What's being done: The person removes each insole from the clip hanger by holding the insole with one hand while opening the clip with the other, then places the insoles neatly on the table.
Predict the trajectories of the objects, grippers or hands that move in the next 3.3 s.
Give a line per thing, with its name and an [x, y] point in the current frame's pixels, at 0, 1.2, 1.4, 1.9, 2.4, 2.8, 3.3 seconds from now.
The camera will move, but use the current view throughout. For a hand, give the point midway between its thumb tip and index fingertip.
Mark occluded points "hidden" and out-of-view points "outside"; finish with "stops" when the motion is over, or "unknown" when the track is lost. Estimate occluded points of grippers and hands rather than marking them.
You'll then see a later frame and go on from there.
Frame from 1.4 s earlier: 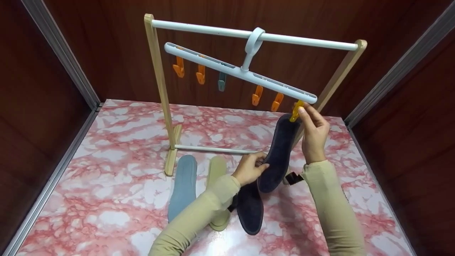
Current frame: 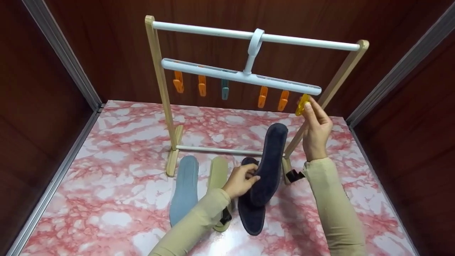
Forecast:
dark navy insole: [269, 165] [257, 186] [256, 189] [254, 194] stops
left hand: [263, 172] [254, 187] [253, 189] [252, 194] [250, 196] [249, 195] [247, 194]
right hand: [311, 99] [316, 100] [317, 100] [317, 102] [315, 109] [310, 117] [303, 127]

